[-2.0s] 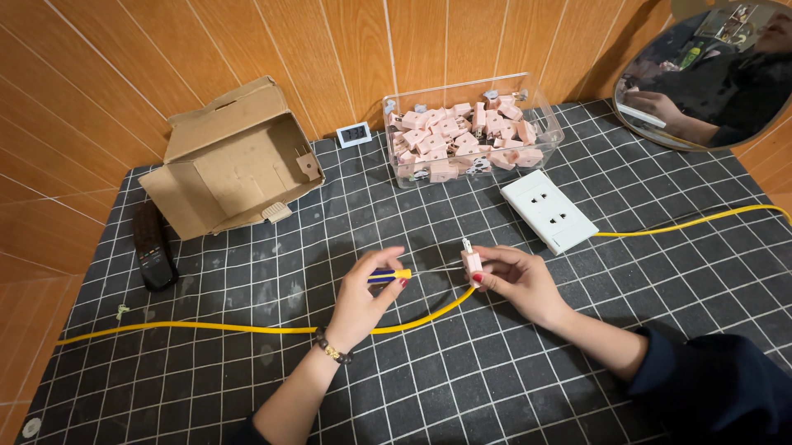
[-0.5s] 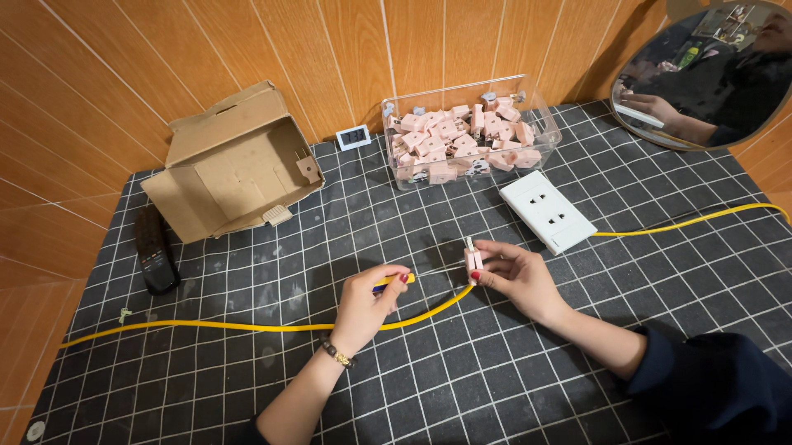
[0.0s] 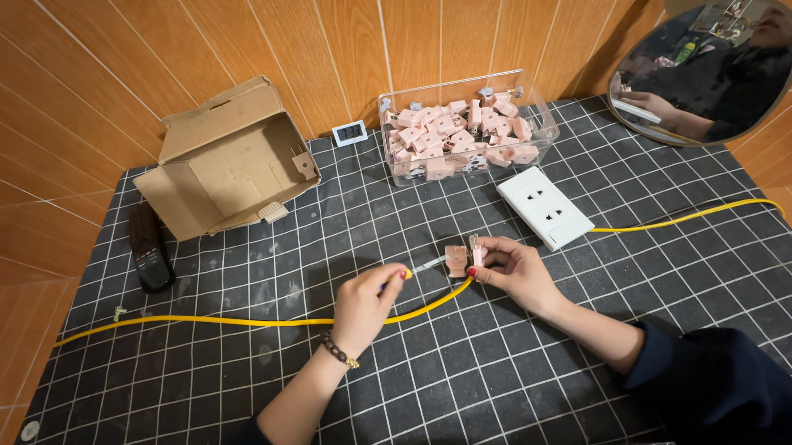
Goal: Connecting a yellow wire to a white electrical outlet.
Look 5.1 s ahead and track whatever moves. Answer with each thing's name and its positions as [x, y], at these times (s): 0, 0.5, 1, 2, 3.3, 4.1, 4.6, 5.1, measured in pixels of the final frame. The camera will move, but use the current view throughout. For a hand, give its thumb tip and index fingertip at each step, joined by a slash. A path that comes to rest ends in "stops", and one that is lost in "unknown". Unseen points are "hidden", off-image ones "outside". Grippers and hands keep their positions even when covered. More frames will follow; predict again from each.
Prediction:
yellow and blue screwdriver: [403, 274] [420, 315] [408, 306] [408, 308] [419, 328] [410, 275] stops
pink plug base half: [479, 255] [482, 249] [494, 237] [509, 217] [531, 211] stops
pink plug cover half: [455, 260] [456, 258] [456, 258] [491, 227] [535, 237] stops
metal plug prong: [473, 242] [476, 234] [450, 209] [452, 214] [470, 247] [466, 251] stops
metal plug prong: [476, 241] [479, 233] [454, 208] [456, 215] [479, 248] [475, 257] stops
left hand: [399, 273]/[407, 269] [424, 308]/[420, 301] [417, 292]/[412, 286] [417, 296]/[413, 286] [428, 317]/[424, 309] [405, 281]/[414, 269] [408, 284]/[420, 274] [405, 281]/[416, 266]
right hand: [470, 272]/[473, 241] [476, 262]/[474, 235] [486, 254]/[504, 206] [459, 296]/[460, 245] [482, 252]/[476, 248] [480, 254]/[476, 252] [477, 259]/[474, 256] [473, 262]/[472, 258]

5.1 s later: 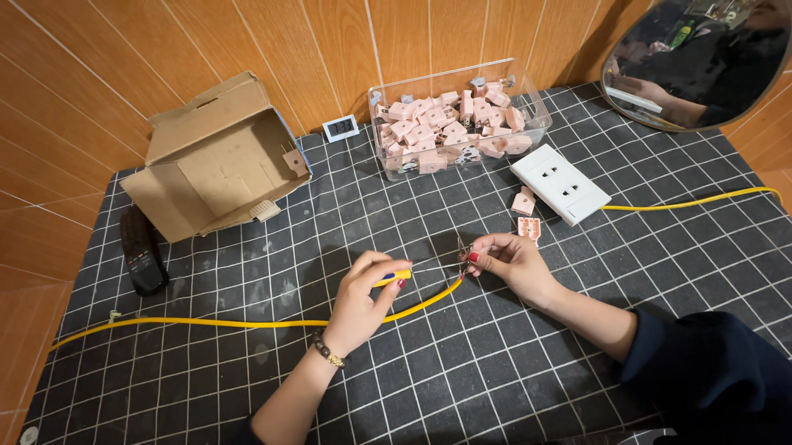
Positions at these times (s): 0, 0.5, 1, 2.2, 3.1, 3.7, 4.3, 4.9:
yellow and blue screwdriver: [401, 274] [403, 277] [413, 298] [421, 315] [401, 268] stops
metal plug prong: [462, 251] [461, 251] [460, 249] [443, 249] stops
left hand: [398, 277]/[409, 262] [399, 275]/[409, 269] [420, 307]/[413, 295] [422, 314]/[422, 309] [397, 277]/[404, 268] [396, 276]/[407, 273] [397, 277]/[404, 269] [400, 278]/[409, 265]

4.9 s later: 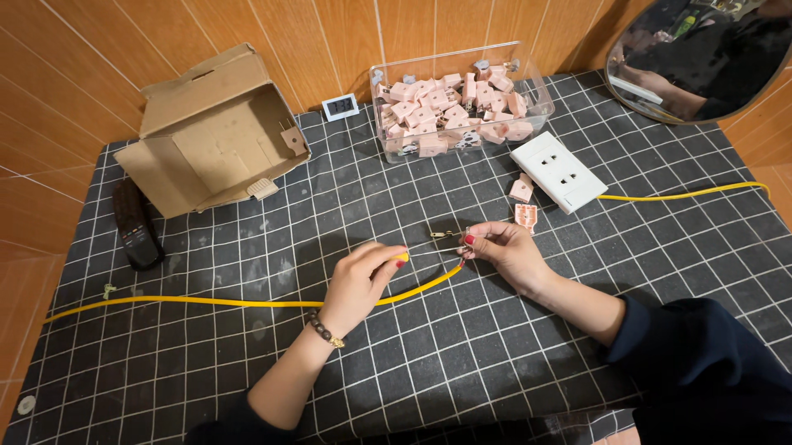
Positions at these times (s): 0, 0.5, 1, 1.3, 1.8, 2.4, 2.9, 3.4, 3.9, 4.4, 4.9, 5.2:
yellow and blue screwdriver: [401, 258] [412, 285] [373, 251] [360, 242] [429, 323] [420, 309] [418, 308] [417, 311] [411, 307] [408, 315] [417, 317] [419, 318]
yellow wire with stripped end: [261, 303] [256, 301] [237, 294] [232, 274] stops
pink plug base half: [521, 190] [521, 190] [521, 190] [521, 190] [521, 190] [515, 192] [499, 192] [498, 207] [487, 205] [445, 286] [442, 294] [446, 297]
pink plug cover half: [526, 216] [526, 216] [526, 216] [526, 216] [526, 216] [526, 216] [496, 229] stops
metal plug prong: [465, 241] [470, 237] [478, 228] [467, 239] [441, 291] [435, 296] [436, 296] [435, 296] [434, 290] [431, 282] [432, 286] [436, 286]
left hand: [397, 262]/[406, 250] [415, 292]/[416, 279] [376, 253]/[374, 242] [359, 246]/[355, 235] [432, 298]/[443, 296] [408, 284]/[429, 289] [419, 289]/[427, 288] [421, 290]/[427, 289] [420, 283]/[427, 281] [420, 285]/[425, 282] [415, 283]/[428, 287] [411, 283]/[433, 286]
right hand: [466, 238]/[465, 234] [477, 228]/[470, 228] [486, 220]/[477, 222] [472, 235]/[467, 229] [450, 296]/[440, 287] [533, 217]/[513, 189] [497, 222]/[472, 208] [511, 217]/[488, 196] [486, 219]/[478, 197] [450, 301]/[431, 284] [443, 305]/[426, 293] [440, 300]/[428, 296]

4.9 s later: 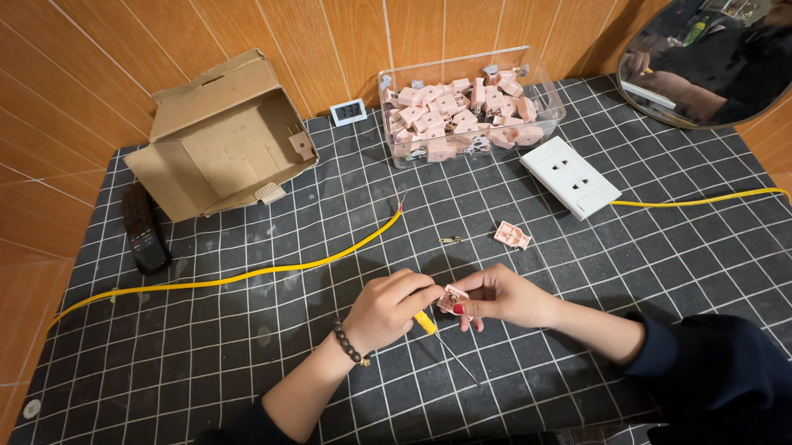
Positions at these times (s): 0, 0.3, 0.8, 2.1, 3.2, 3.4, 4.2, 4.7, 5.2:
yellow and blue screwdriver: [427, 324] [429, 324] [413, 284] [417, 277] [422, 275] stops
pink plug base half: [453, 300] [457, 303] [466, 271] [478, 244] stops
metal plug prong: [443, 292] [447, 292] [457, 258] [471, 230] stops
left hand: [425, 289]/[439, 293] [421, 288]/[443, 291] [416, 289]/[423, 263] [424, 281]/[422, 266] [423, 280]/[433, 271] [428, 285]/[429, 272] [428, 287]/[421, 262] [419, 277]/[430, 271] [428, 282]/[426, 268]
right hand: [453, 312]/[436, 299] [451, 306]/[438, 301] [467, 267]/[454, 267] [477, 249]/[467, 234] [477, 249]/[468, 238] [477, 248]/[469, 239] [480, 248]/[470, 236] [480, 252]/[473, 234] [476, 250]/[466, 238]

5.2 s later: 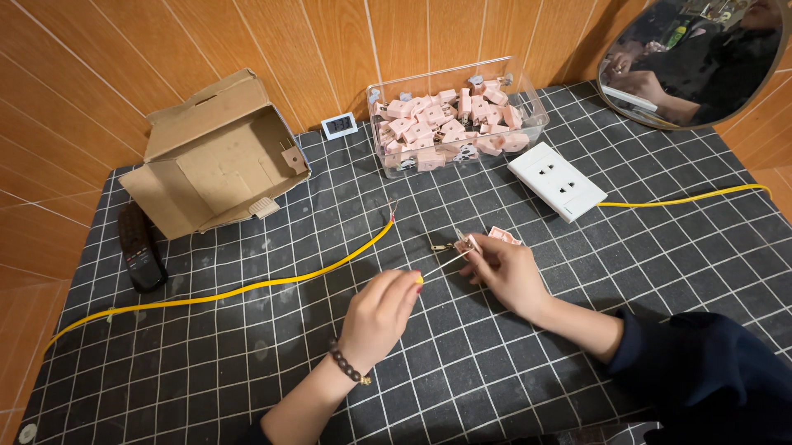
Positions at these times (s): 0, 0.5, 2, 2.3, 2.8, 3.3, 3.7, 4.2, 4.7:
yellow and blue screwdriver: [416, 281] [390, 262] [415, 299] [421, 306] [424, 311] [399, 264] [403, 274] [405, 280] [408, 282]
pink plug base half: [468, 246] [465, 246] [448, 290] [448, 297] [450, 302] [470, 249] [479, 240] [475, 245] [474, 246]
metal plug prong: [442, 247] [442, 247] [431, 286] [433, 291] [436, 294] [461, 237] [471, 227] [466, 236] [465, 238]
metal plug prong: [460, 236] [461, 236] [438, 274] [437, 282] [438, 286] [468, 232] [479, 224] [473, 234] [470, 235]
left hand: [419, 289]/[417, 275] [395, 263]/[400, 254] [416, 293]/[429, 287] [414, 294]/[430, 293] [420, 295]/[433, 295] [400, 276]/[394, 251] [403, 281]/[399, 269] [407, 285]/[394, 281] [410, 285]/[403, 281]
right hand: [466, 255]/[456, 244] [467, 238]/[450, 243] [447, 291]/[435, 290] [446, 300]/[433, 299] [445, 309]/[439, 306] [464, 252]/[459, 245] [471, 245]/[470, 237] [465, 252]/[466, 243] [466, 252]/[469, 244]

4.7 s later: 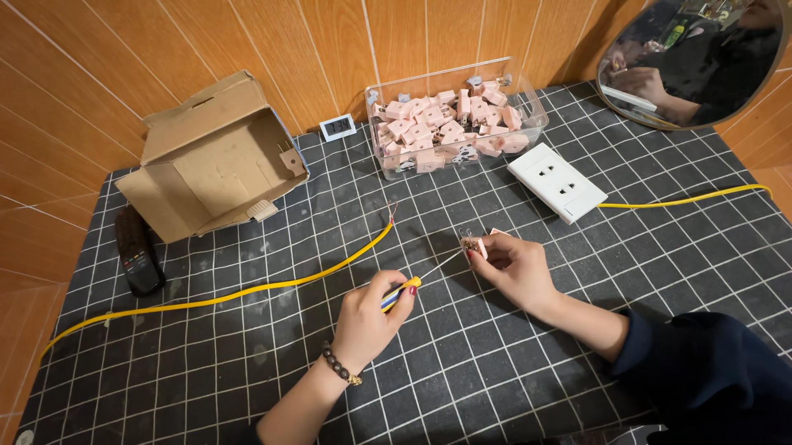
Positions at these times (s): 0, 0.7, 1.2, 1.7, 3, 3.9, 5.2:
yellow and blue screwdriver: [410, 284] [407, 280] [408, 285] [407, 281] [397, 284] [400, 285] [391, 300]
pink plug base half: [475, 247] [475, 247] [474, 249] [477, 243] [502, 220] [500, 228] [490, 241]
pink plug cover half: [496, 232] [496, 232] [496, 232] [496, 232] [496, 232] [502, 260] [430, 313]
metal plug prong: [467, 240] [462, 238] [460, 238] [461, 235] [488, 214] [483, 224] [475, 233]
metal plug prong: [471, 236] [467, 234] [465, 236] [468, 232] [493, 209] [488, 218] [481, 226]
left hand: [411, 288]/[404, 284] [410, 283]/[413, 272] [413, 284]/[412, 268] [414, 281]/[420, 270] [398, 279]/[402, 267] [400, 280]/[402, 268] [440, 317]/[437, 284]
right hand: [467, 254]/[470, 246] [469, 256]/[470, 245] [469, 259]/[468, 246] [469, 251]/[470, 244] [502, 225]/[496, 232] [499, 230]/[493, 239] [488, 239]/[471, 243]

